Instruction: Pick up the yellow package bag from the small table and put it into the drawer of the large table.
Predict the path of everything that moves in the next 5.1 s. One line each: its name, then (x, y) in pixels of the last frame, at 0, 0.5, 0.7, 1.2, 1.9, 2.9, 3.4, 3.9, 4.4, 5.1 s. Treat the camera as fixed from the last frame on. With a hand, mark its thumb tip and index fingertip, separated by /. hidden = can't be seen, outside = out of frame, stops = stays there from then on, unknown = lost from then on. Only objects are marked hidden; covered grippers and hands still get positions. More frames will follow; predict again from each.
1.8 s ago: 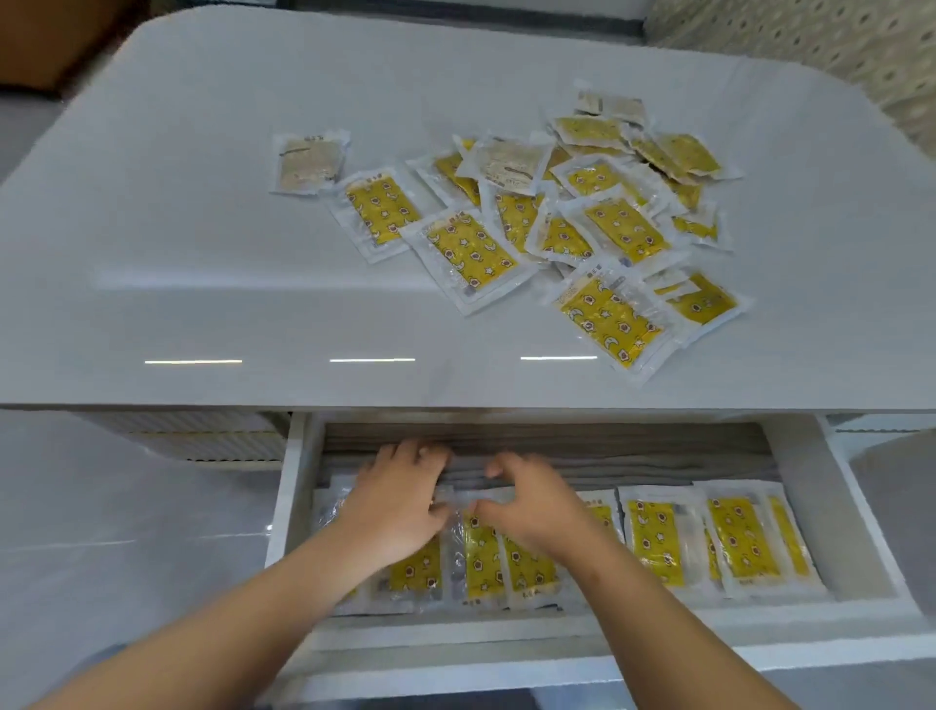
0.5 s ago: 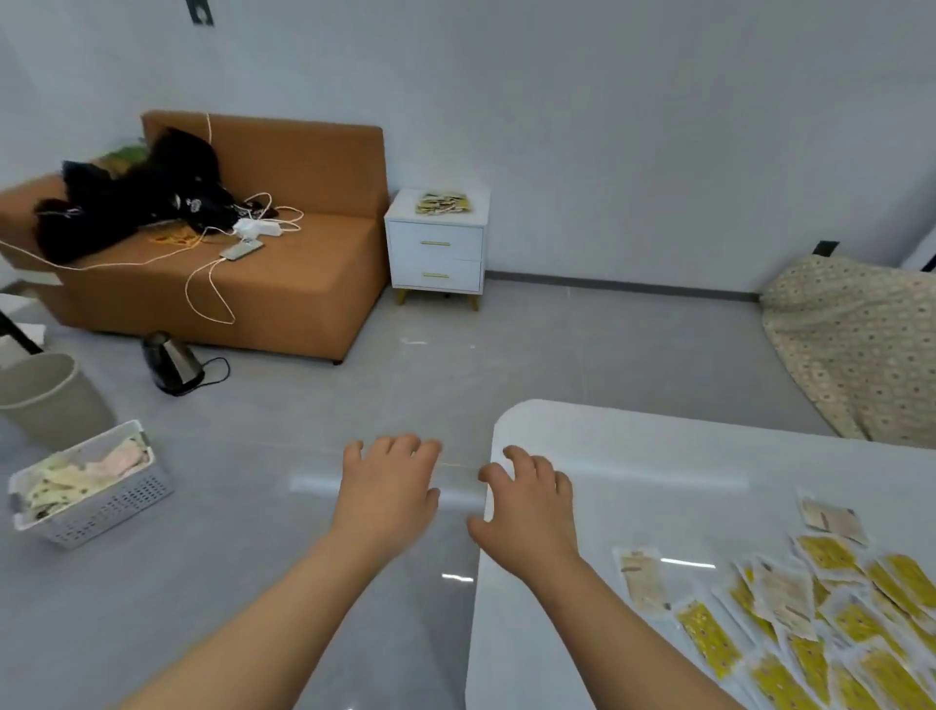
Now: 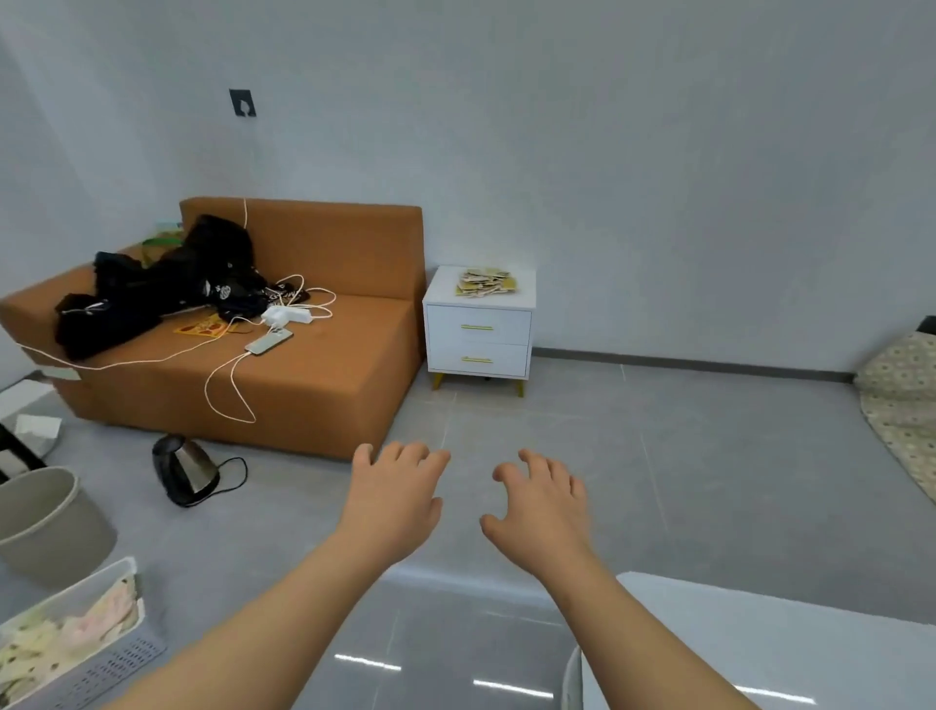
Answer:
bunch of yellow package bags: hidden hidden hidden (490, 270) (490, 270) (490, 270) (485, 272) (485, 272) (506, 283) (504, 282)
left hand: (439, 494)/(443, 451) (426, 307)/(429, 287) (423, 281)/(428, 268) (452, 264)/(454, 250) (471, 259)/(473, 255) (476, 295)/(477, 283) (473, 261)/(466, 265) (470, 270)/(464, 271) (481, 274)/(473, 279) (479, 272)/(475, 274)
right hand: (481, 498)/(488, 457) (450, 318)/(456, 304) (445, 284)/(453, 274) (473, 246)/(474, 241) (484, 258)/(489, 257) (482, 292)/(486, 280) (490, 262)/(501, 267) (487, 270)/(494, 265) (504, 278)/(513, 281) (502, 277)/(510, 279)

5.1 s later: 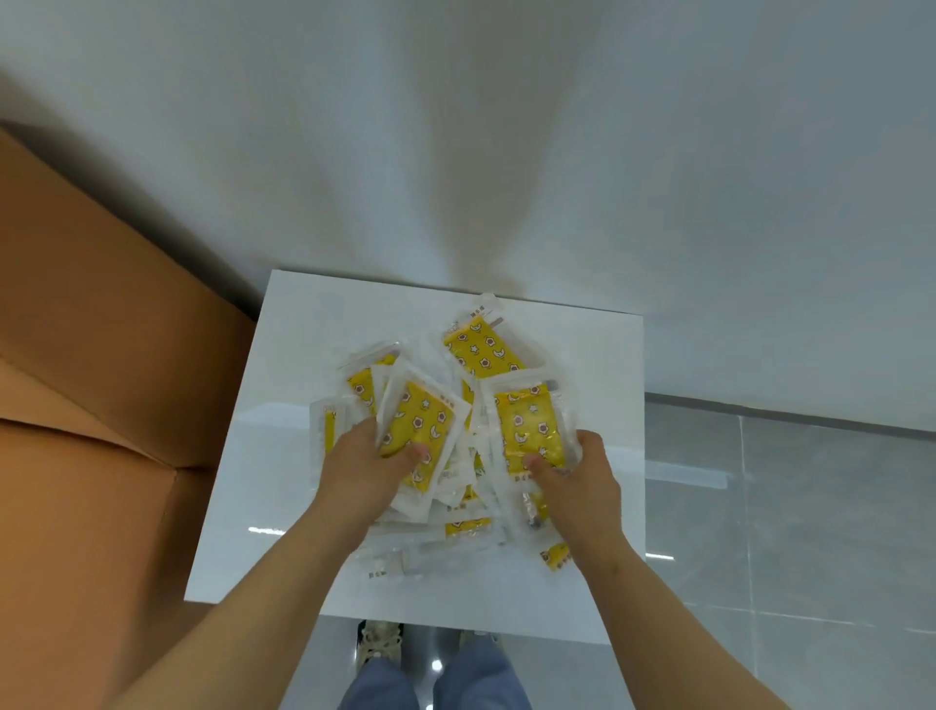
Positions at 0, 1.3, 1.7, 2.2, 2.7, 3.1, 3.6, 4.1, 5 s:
bunch of yellow package bags: (418, 436) (443, 515) (450, 510) (354, 504) (399, 466) (437, 468) (468, 593) hidden hidden
bunch of yellow package bags: (529, 433) (574, 506) (633, 510) (556, 474) (535, 450) (599, 446) outside hidden hidden
left hand: (426, 437)/(411, 422) (458, 514)/(449, 500) (472, 503)/(460, 486) (356, 499)/(358, 494) (409, 473)/(401, 460) (457, 465)/(456, 459) outside/(539, 660) unknown
right hand: (526, 447)/(556, 430) (572, 519)/(594, 514) (626, 518)/(664, 511) (547, 492)/(562, 484) (538, 459)/(543, 471) (607, 454)/(604, 452) outside unknown

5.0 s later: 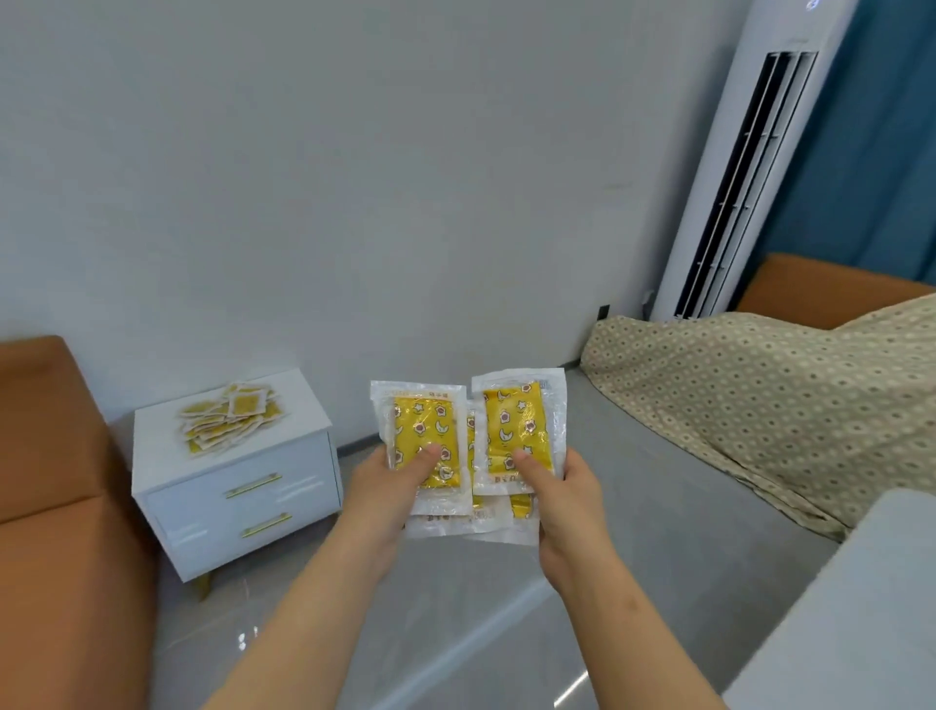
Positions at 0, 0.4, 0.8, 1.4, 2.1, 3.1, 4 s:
bunch of yellow package bags: (426, 451) outside outside hidden hidden outside outside
bunch of yellow package bags: (518, 441) outside outside hidden hidden outside outside
left hand: (440, 441)/(440, 437) outside outside unknown
right hand: (506, 452)/(509, 438) outside outside unknown

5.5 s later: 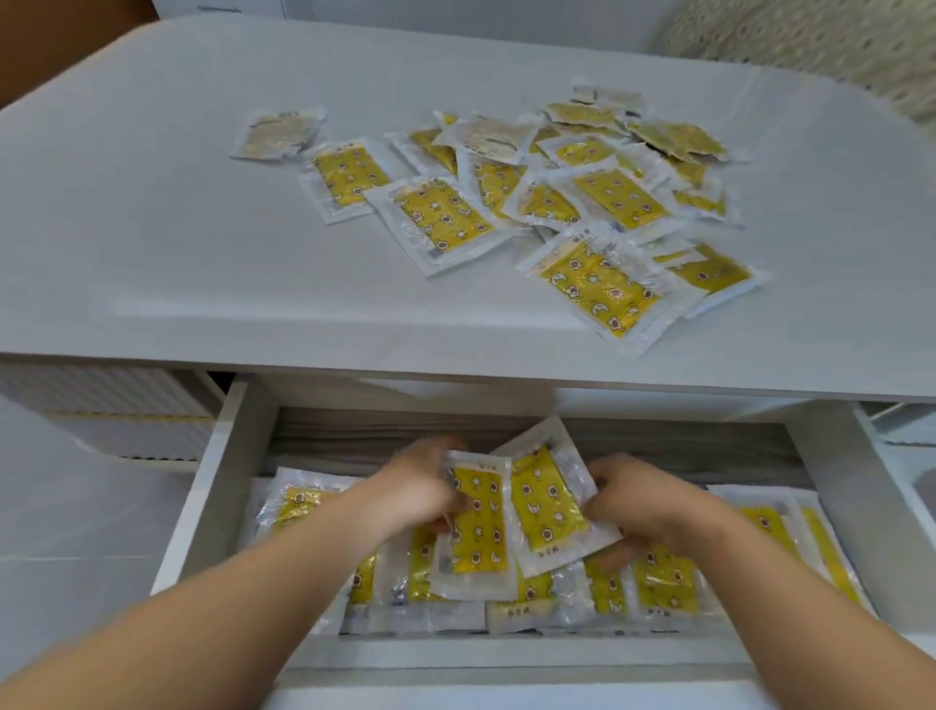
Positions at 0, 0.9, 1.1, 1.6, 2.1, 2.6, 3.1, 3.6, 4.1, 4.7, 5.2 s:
bunch of yellow package bags: (477, 524) (502, 551) (504, 552) (502, 550) (500, 549) (521, 506) (521, 506) hidden hidden hidden hidden
bunch of yellow package bags: (547, 502) (580, 556) (580, 557) (578, 556) (579, 558) (756, 376) (756, 376) hidden hidden hidden hidden
left hand: (475, 504)/(468, 443) (498, 528)/(497, 461) (501, 548)/(507, 465) (482, 522)/(474, 462) (485, 516)/(480, 439) (464, 376)/(444, 314) unknown
right hand: (581, 512)/(561, 507) (550, 557)/(536, 463) (561, 551)/(526, 465) (559, 549)/(555, 472) (531, 525)/(528, 466) (543, 415)/(552, 369) unknown

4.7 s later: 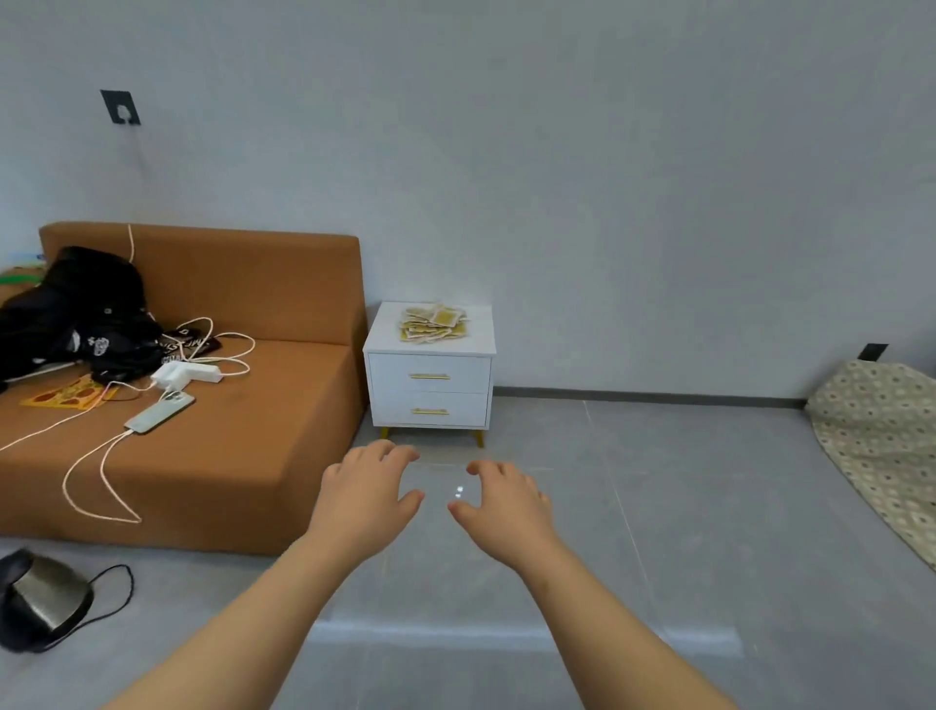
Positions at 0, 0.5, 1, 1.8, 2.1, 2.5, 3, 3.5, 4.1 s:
bunch of yellow package bags: hidden (417, 312) (417, 312) (417, 312) (417, 311) (415, 311) (415, 296) (414, 295) (417, 261)
bunch of yellow package bags: hidden (444, 317) (444, 317) (444, 317) (445, 332) (448, 331) (451, 324) (450, 314) (451, 280)
left hand: (426, 485)/(421, 443) (393, 337)/(395, 316) (408, 284)/(407, 275) (422, 299)/(418, 299) (422, 306)/(409, 307) (423, 312)/(407, 303) (421, 296)/(419, 295) (420, 292)/(419, 290) (424, 257)/(423, 257)
right hand: (452, 499)/(467, 463) (411, 346)/(424, 340) (422, 285)/(428, 283) (436, 301)/(447, 302) (430, 313)/(453, 307) (435, 313)/(452, 306) (444, 303)/(453, 304) (451, 291)/(455, 298) (454, 256)/(454, 266)

